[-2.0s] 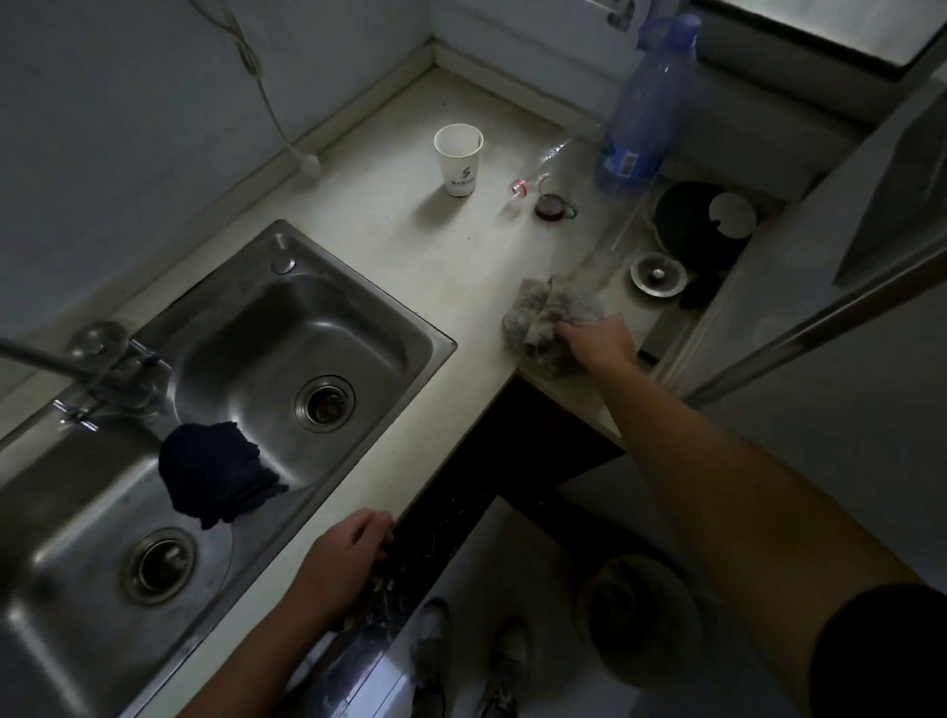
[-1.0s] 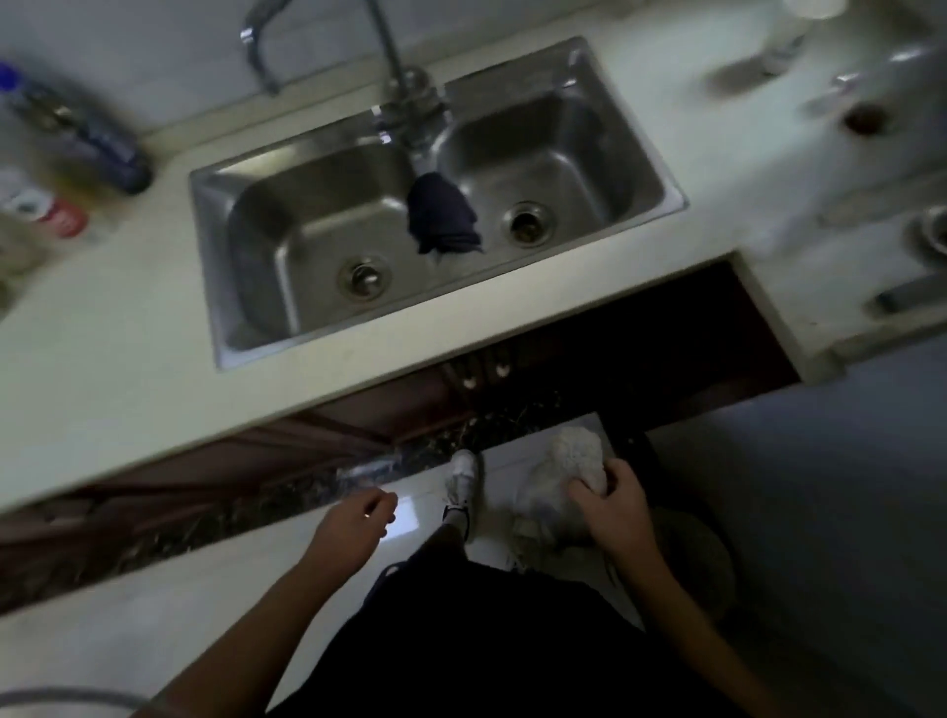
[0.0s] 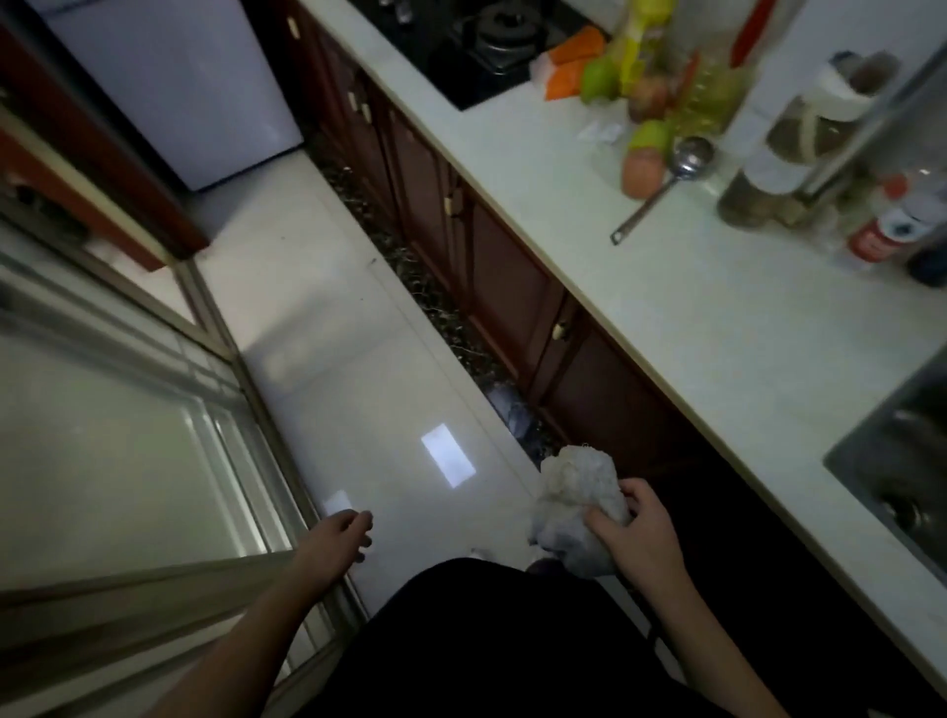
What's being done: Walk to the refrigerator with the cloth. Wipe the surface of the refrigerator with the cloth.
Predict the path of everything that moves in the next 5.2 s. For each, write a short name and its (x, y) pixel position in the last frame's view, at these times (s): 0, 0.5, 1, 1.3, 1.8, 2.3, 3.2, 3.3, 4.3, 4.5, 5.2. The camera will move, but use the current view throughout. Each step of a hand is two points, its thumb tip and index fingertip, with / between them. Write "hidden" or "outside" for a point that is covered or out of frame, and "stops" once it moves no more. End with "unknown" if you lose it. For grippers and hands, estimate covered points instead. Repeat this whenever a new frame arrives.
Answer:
crumpled gray cloth: (576, 508) (427, 317) (322, 222) (300, 167) (246, 86) (172, 25) outside outside outside outside outside
left hand: (365, 514)/(373, 536) (275, 495)/(292, 502) (221, 414)/(238, 418) (190, 287)/(201, 293) (158, 210)/(169, 217) (104, 154)/(111, 157) outside outside outside outside outside
right hand: (586, 515)/(602, 496) (430, 315)/(436, 296) (321, 219)/(324, 203) (299, 162)/(309, 153) (246, 83)/(252, 75) (172, 22)/(177, 14) outside outside outside outside outside

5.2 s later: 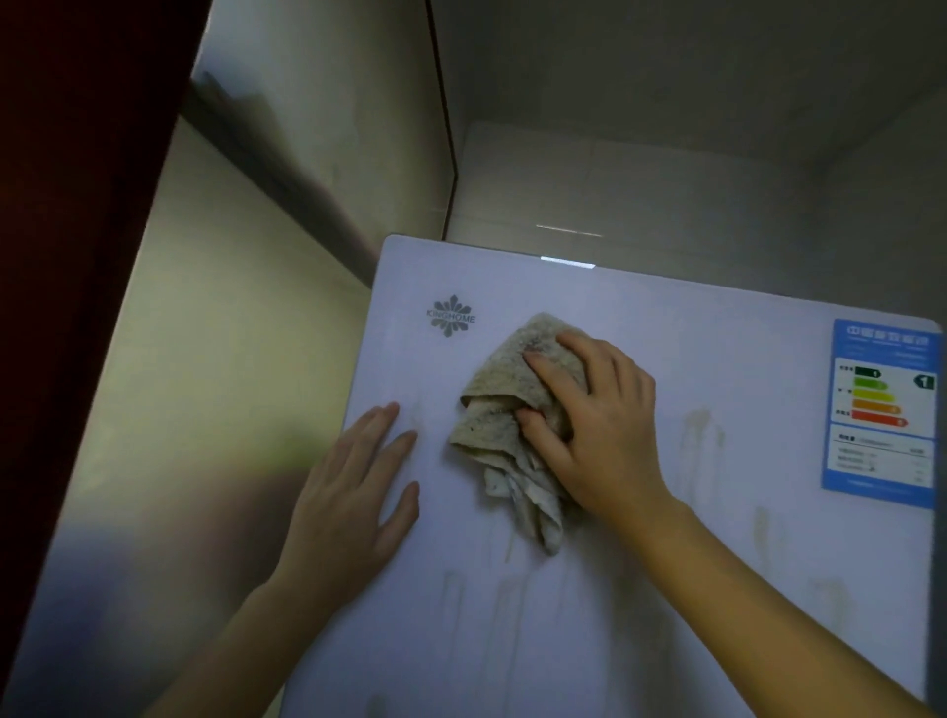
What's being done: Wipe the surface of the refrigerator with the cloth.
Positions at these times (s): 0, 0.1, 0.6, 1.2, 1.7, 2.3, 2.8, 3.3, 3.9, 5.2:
crumpled gray cloth: (518, 422) (504, 442) (460, 485) (462, 472) (473, 497) (467, 534) (443, 591) (434, 630) (437, 685) (453, 677)
left hand: (409, 481)/(403, 436) (404, 485)/(398, 442) (388, 524)/(379, 473) (379, 533)/(369, 479) (372, 539)/(364, 480) (355, 568)/(338, 517) (345, 595)/(323, 544) (344, 615)/(321, 561) (342, 636)/(317, 576) (351, 622)/(328, 569)
right hand: (528, 404)/(537, 353) (505, 429)/(514, 376) (472, 473)/(452, 421) (479, 455)/(457, 409) (494, 478)/(475, 431) (485, 517)/(469, 467) (459, 568)/(430, 528) (445, 608)/(419, 566) (447, 663)/(424, 617) (474, 660)/(453, 604)

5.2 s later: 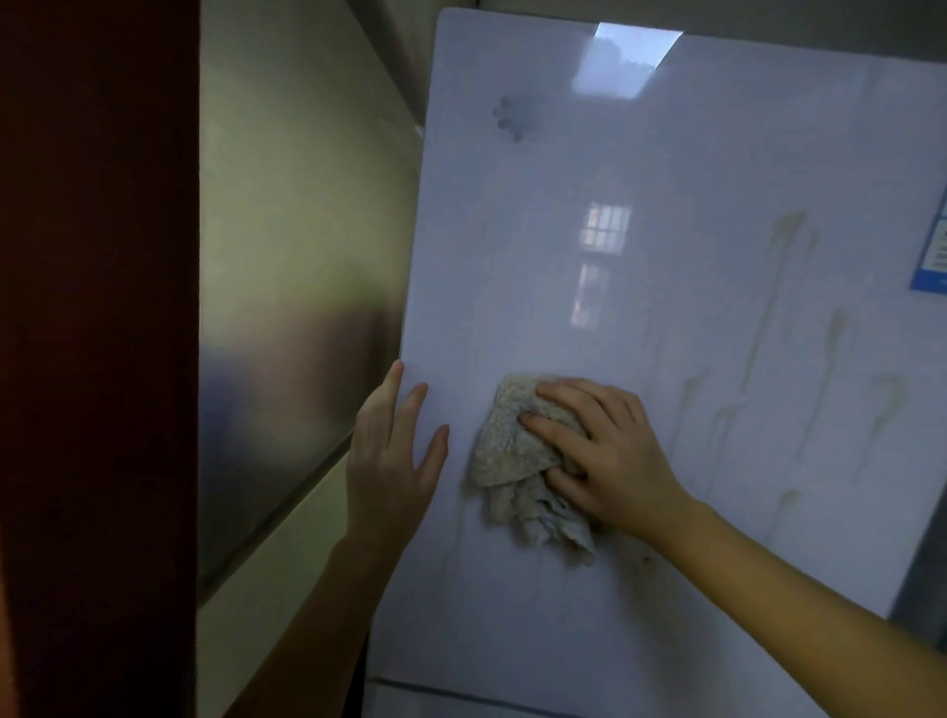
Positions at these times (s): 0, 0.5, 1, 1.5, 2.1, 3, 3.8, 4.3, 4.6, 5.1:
crumpled gray cloth: (533, 462) (530, 454) (555, 484) (556, 471) (550, 485) (695, 285) (668, 335) (705, 370) (784, 282) (728, 348)
left hand: (438, 426)/(412, 384) (437, 435)/(416, 394) (441, 424)/(423, 382) (454, 402)/(439, 353) (454, 406)/(437, 357) (507, 322)/(494, 269) (529, 286)/(517, 233) (532, 290)/(517, 236) stops
right hand: (548, 451)/(530, 407) (544, 439)/(531, 395) (567, 471)/(545, 430) (568, 464)/(550, 418) (558, 473)/(539, 431) (711, 271)/(706, 210) (675, 321)/(660, 261) (715, 359)/(702, 296) (801, 270)/(820, 198) (735, 338)/(752, 273)

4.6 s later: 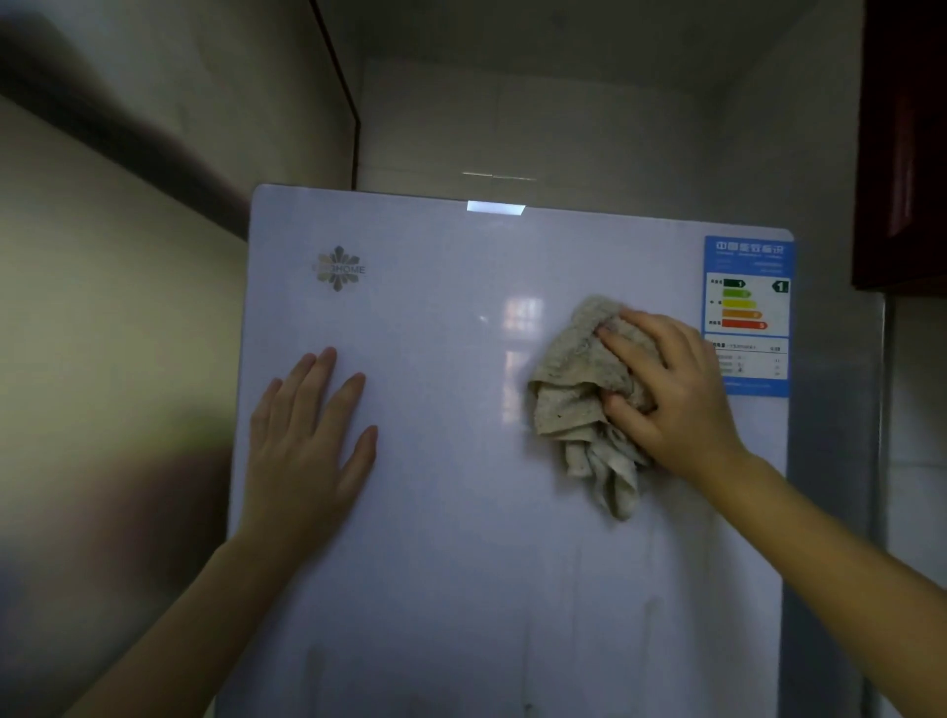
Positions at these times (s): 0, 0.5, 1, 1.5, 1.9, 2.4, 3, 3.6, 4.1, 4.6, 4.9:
crumpled gray cloth: (595, 397) (559, 464) (542, 474) (543, 487) (558, 493) (550, 476) (548, 480) (671, 557) (700, 575) (707, 556) (714, 554)
left hand: (365, 425)/(348, 375) (362, 428)/(347, 378) (361, 430)/(346, 377) (362, 431)/(347, 379) (362, 436)/(346, 383) (378, 437)/(358, 384) (379, 444)/(360, 391) (501, 477)/(484, 423) stops
right hand: (604, 386)/(607, 323) (564, 453)/(568, 390) (546, 467)/(541, 428) (549, 462)/(541, 432) (567, 467)/(566, 429) (551, 460)/(562, 412) (551, 462)/(547, 417) (670, 534)/(674, 489) (703, 555)/(706, 512) (708, 539)/(707, 494) (711, 527)/(705, 486)

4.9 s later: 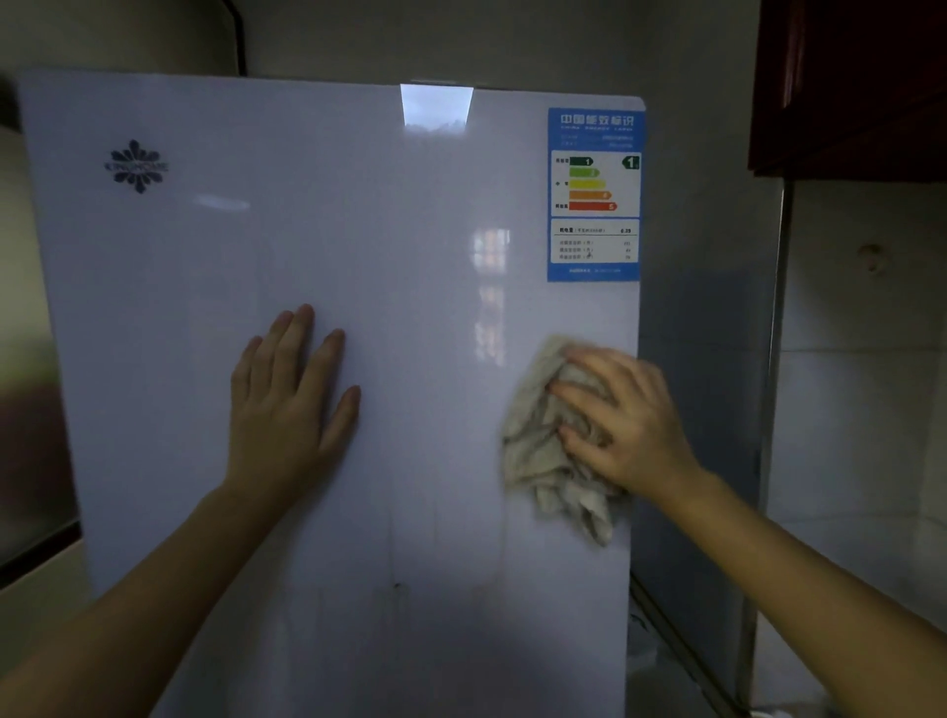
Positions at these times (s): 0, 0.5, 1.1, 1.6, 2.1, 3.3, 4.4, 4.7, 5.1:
crumpled gray cloth: (562, 437) (536, 459) (509, 592) (498, 600) (570, 569) (421, 571) (400, 573) (399, 616) (356, 590)
left hand: (348, 381)/(323, 327) (347, 380)/(324, 328) (316, 490)/(296, 439) (314, 491)/(296, 440) (325, 495)/(297, 439) (220, 545)/(198, 493) (215, 554)/(196, 500) (216, 554)/(197, 500) (205, 554)/(186, 502)
right hand: (561, 412)/(558, 375) (529, 441)/(518, 404) (502, 583)/(481, 557) (493, 586)/(478, 558) (571, 556)/(574, 513) (420, 547)/(416, 514) (398, 540)/(393, 500) (398, 593)/(383, 557) (361, 566)/(347, 526)

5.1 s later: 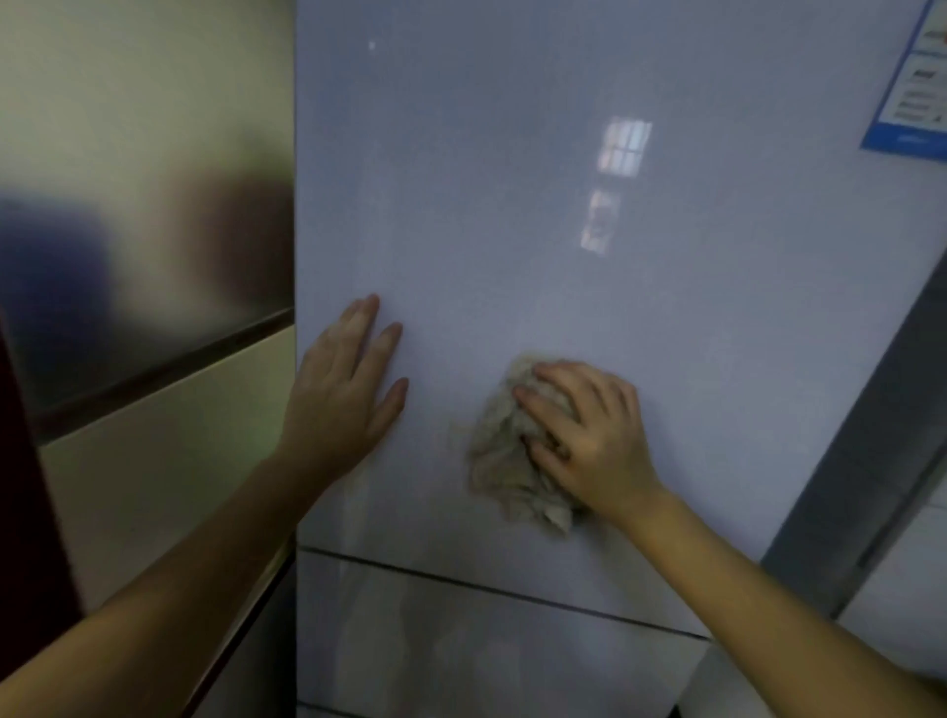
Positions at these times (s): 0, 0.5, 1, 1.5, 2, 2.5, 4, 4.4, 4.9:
crumpled gray cloth: (524, 441) (541, 515) (518, 519) (475, 484) (461, 499) (405, 462) (407, 548) (347, 534) (412, 580)
left hand: (396, 371)/(382, 320) (364, 419)/(344, 371) (362, 442)/(348, 394) (349, 448)/(334, 402) (353, 466)/(339, 422) (327, 473)/(315, 435) (327, 510)/(314, 474) (308, 541)/(301, 500) (353, 527)/(333, 489)
right hand: (530, 422)/(525, 382) (543, 489)/(528, 462) (516, 486)/(505, 460) (482, 461)/(474, 424) (461, 485)/(462, 442) (407, 444)/(400, 403) (404, 532)/(399, 499) (338, 522)/(329, 480) (412, 570)/(402, 531)

